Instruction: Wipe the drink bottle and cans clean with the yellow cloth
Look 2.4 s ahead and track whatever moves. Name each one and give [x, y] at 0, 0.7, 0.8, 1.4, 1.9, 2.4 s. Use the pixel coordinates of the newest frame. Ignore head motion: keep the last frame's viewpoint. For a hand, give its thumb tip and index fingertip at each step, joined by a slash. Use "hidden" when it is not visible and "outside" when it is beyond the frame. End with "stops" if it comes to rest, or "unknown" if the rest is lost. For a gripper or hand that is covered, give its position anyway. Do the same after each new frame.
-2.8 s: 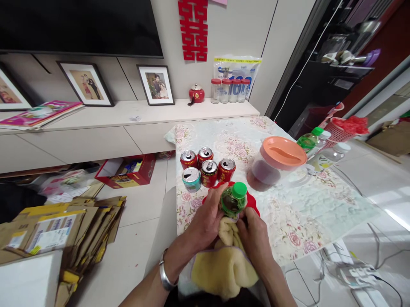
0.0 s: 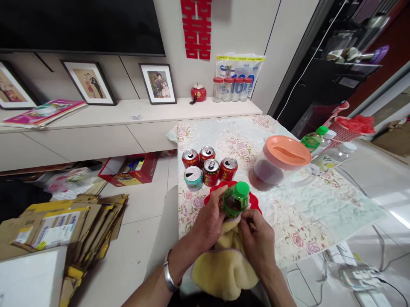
left hand: [223, 211]/[226, 187] [224, 215]/[229, 186] [228, 216]/[230, 187] [226, 213]/[229, 191] [224, 209]/[228, 184] [238, 212]/[230, 191]
right hand: [244, 217]/[242, 221] [245, 210]/[243, 209] [252, 209]/[249, 206] [244, 217]/[242, 223] [242, 216]/[241, 219] [253, 206]/[248, 207]

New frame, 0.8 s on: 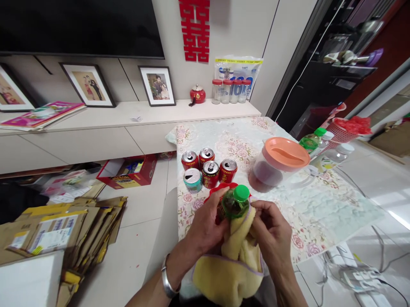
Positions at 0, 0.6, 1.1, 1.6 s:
left hand: [228, 218]/[230, 189] [226, 216]/[229, 193] [224, 211]/[227, 186] [238, 215]/[230, 193]
right hand: [252, 211]/[249, 208] [244, 219]/[242, 225] [242, 218]/[241, 221] [253, 208]/[248, 209]

